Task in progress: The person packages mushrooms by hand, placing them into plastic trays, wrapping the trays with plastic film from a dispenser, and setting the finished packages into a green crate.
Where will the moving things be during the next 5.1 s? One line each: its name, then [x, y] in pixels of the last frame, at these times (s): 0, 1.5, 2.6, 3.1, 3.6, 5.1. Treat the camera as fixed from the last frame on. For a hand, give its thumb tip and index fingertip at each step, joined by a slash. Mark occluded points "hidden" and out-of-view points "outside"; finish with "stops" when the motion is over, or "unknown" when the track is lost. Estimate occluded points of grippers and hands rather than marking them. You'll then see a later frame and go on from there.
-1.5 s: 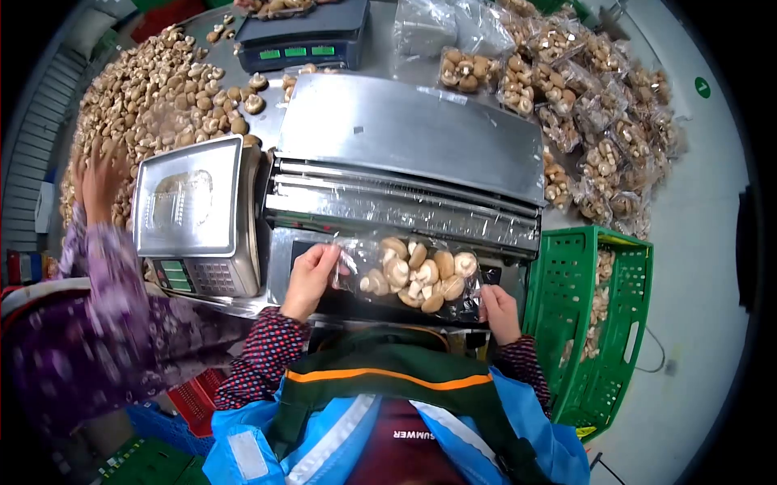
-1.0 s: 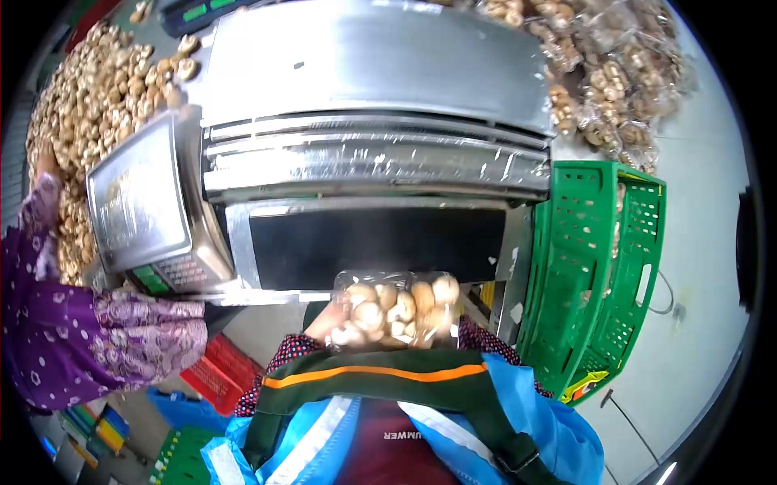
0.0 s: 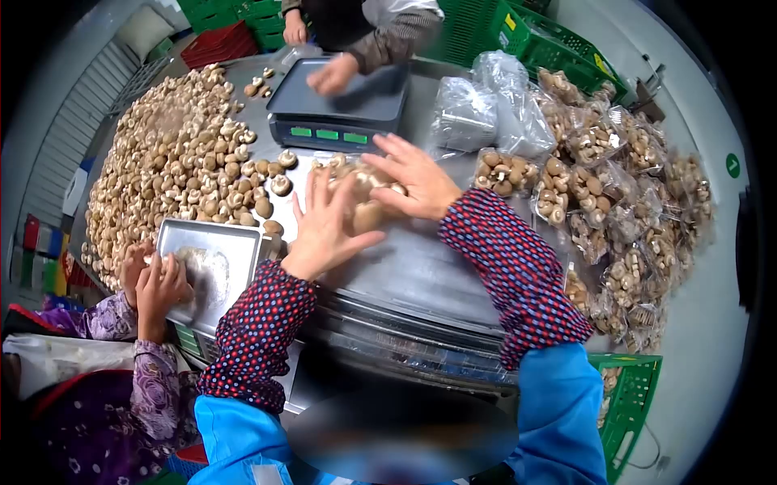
clear tray of mushrooms: [362, 194] [477, 287] [416, 411] [383, 457] [641, 188] hidden
clear tray of mushrooms: hidden [178, 271] [178, 271] [178, 271] [178, 271] [457, 279]
clear plastic wrapping film: [407, 348] [487, 250] [423, 382] stops
left hand: [376, 237]/[352, 174] [452, 203]/[464, 210] [348, 378]/[352, 389] [196, 295]/[209, 295] [407, 393]/[414, 381] [442, 323]/[453, 262]
right hand: [384, 191]/[374, 158] [551, 232]/[541, 230] [478, 422]/[469, 424] [413, 446]/[410, 441] [668, 238]/[648, 222] [484, 276]/[485, 256]

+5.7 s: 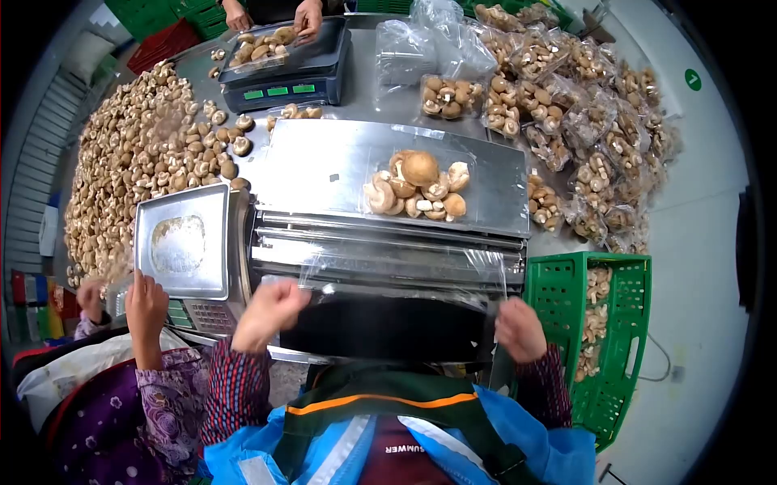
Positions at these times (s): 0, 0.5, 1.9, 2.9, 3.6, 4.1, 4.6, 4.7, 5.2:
clear tray of mushrooms: [416, 187] [416, 187] [396, 382] hidden hidden hidden hidden hidden hidden
clear tray of mushrooms: [262, 47] [262, 47] [262, 47] [376, 140] [417, 187] [417, 187] [413, 186] [417, 187] [396, 328]
clear plastic wrapping film: [403, 276] [421, 143] [395, 259] [395, 259] [406, 252] [425, 180] [414, 221] [413, 224] [393, 263]
left hand: [307, 293]/[296, 307] [384, 105]/[393, 107] [325, 365]/[332, 373] [379, 179]/[367, 120] [332, 244]/[316, 248] [243, 101]/[289, 99] [377, 151]/[390, 155] [373, 149]/[389, 153] [329, 333]/[347, 308]
right hand: [503, 306]/[510, 321] [467, 120]/[457, 117] [441, 380]/[443, 379] [489, 152]/[489, 118] [487, 263]/[496, 269] [617, 168]/[610, 163] [463, 154]/[447, 167] [464, 161]/[451, 179] [447, 322]/[446, 311]

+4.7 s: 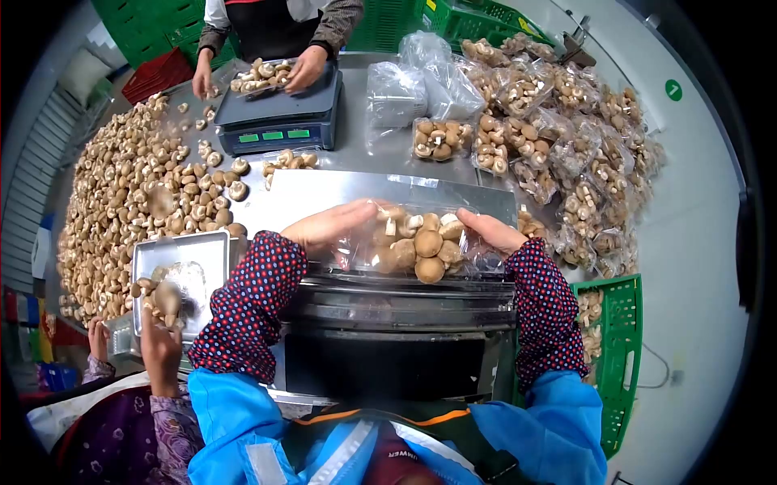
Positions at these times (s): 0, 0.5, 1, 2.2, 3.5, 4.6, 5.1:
clear tray of mushrooms: [416, 242] [400, 372] [400, 413] hidden hidden hidden hidden
clear tray of mushrooms: [158, 297] [158, 297] [158, 297] [383, 230] [426, 222] [408, 358] [399, 415]
clear plastic wrapping film: [410, 272] [393, 310] [390, 304] [390, 304] [424, 190] [386, 307] [386, 307]
left hand: [376, 210]/[388, 208] [338, 380]/[353, 356] [291, 394]/[300, 401] [369, 229]/[359, 187] [396, 157]/[400, 165] [337, 340]/[345, 351] [329, 380]/[345, 378]
right hand: [459, 213]/[447, 229] [448, 363]/[446, 353] [503, 396]/[496, 407] [456, 242]/[468, 192] [467, 171]/[457, 171] [470, 360]/[463, 369] [431, 411]/[436, 398]

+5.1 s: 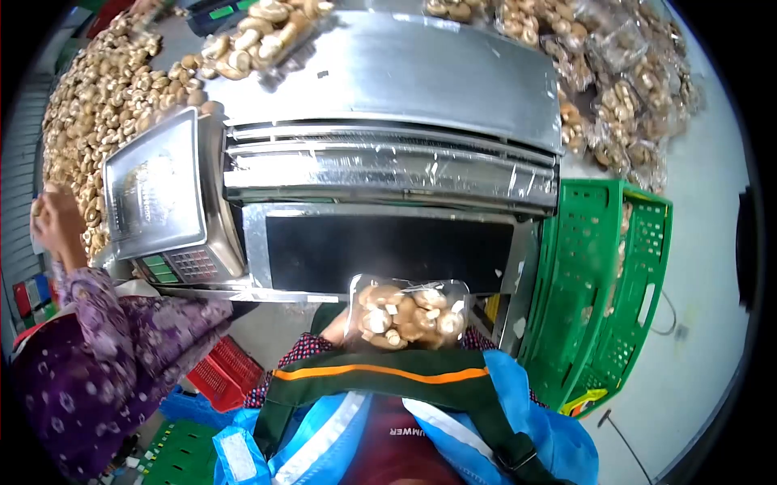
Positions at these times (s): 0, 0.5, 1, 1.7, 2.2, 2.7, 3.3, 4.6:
clear tray of mushrooms: [408, 314] [510, 188] hidden hidden hidden hidden hidden hidden
clear tray of mushrooms: [265, 34] [265, 34] [426, 68] [429, 76] [429, 76] [434, 108] [410, 244] hidden
clear tray of mushrooms: hidden outside outside outside outside outside outside [424, 64]
clear plastic wrapping film: [391, 175] [391, 175] [391, 175] [422, 185] [444, 27] [431, 150] [416, 167] [416, 167]
left hand: [320, 271]/[341, 268] [370, 92]/[370, 35] [422, 94]/[450, 34] [295, 197]/[279, 221] outside [389, 36]/[405, 50] [310, 228]/[323, 239] [406, 108]/[427, 34]
right hand: [443, 308]/[449, 294] [597, 153]/[562, 158] [521, 67]/[506, 61] [539, 222]/[537, 234] [530, 11]/[517, 11] [521, 71]/[490, 79] [490, 258]/[480, 256] [628, 34]/[603, 21]

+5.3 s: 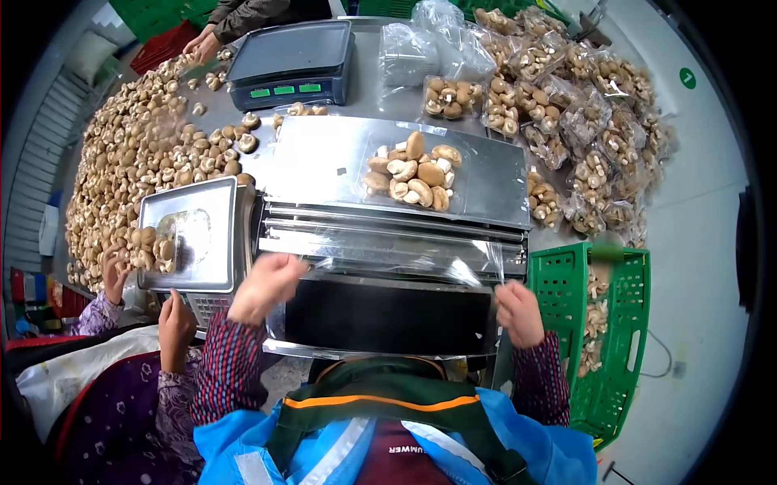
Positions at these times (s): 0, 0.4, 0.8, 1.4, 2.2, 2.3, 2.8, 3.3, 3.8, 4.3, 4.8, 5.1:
clear tray of mushrooms: [412, 173] [412, 173] [403, 170] [391, 312] [396, 362] [397, 366] [599, 4] hidden hidden hidden hidden hidden
clear tray of mushrooms: [154, 249] [154, 249] [154, 249] [154, 249] [154, 249] [154, 249] [154, 249] [154, 249] [424, 175] [422, 175] [422, 175] [413, 181]
clear plastic wrapping film: [401, 261] [428, 140] [404, 198] [392, 248] [392, 248] [392, 248] [392, 248] [392, 248] [392, 248] [405, 266] [426, 139] [414, 206]
left hand: [303, 265]/[294, 278] [307, 69]/[341, 77] [369, 133]/[379, 144] [327, 301]/[339, 299] [266, 285]/[286, 282] [360, 325]/[387, 323] [380, 236]/[386, 225] [309, 166]/[300, 144] [405, 182]/[387, 154] [314, 275]/[303, 291] [398, 101]/[400, 108] [390, 142]/[397, 143]
right hand: [498, 290]/[503, 305] [573, 121]/[560, 112] [448, 146]/[433, 152] [453, 301]/[438, 295] [431, 370]/[432, 358] [441, 379]/[430, 352] [580, 52]/[559, 44] [332, 135]/[328, 104] [473, 191]/[479, 160] [503, 294]/[510, 305] [477, 116]/[466, 109] [467, 153]/[452, 156]

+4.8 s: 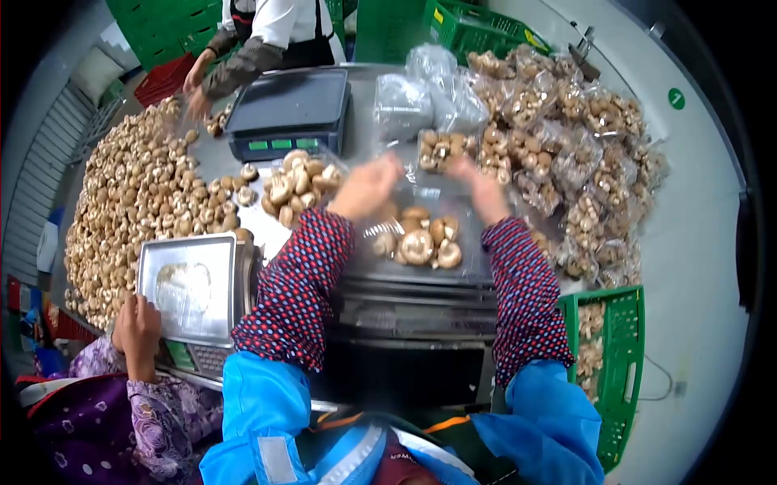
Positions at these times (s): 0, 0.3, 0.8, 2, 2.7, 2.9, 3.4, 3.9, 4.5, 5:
clear tray of mushrooms: [415, 238] [407, 248] [402, 381] [412, 402] hidden hidden hidden hidden hidden hidden
clear tray of mushrooms: [300, 186] [300, 186] [300, 186] [300, 186] [420, 243] [405, 246] [405, 246] [403, 234] [381, 387] [388, 379]
clear plastic wrapping film: [419, 206] [407, 273] [394, 331] [386, 312] [386, 312] [415, 317] [401, 357] [402, 258] [392, 325] [391, 326]
left hand: [392, 173]/[393, 177] [383, 215]/[391, 212] [334, 377]/[356, 359] [374, 354]/[385, 333] [409, 273]/[418, 210] [348, 306]/[326, 283] [285, 379]/[274, 395] [375, 191]/[384, 197] [347, 322]/[370, 330] [329, 356]/[322, 341]
right hand: [469, 181]/[459, 172] [459, 221]/[444, 221] [459, 375]/[447, 349] [463, 378]/[449, 360] [473, 257]/[471, 253] [491, 310]/[503, 312] [526, 391]/[536, 399] [438, 204]/[430, 205] [474, 333]/[449, 341] [460, 374]/[463, 360]

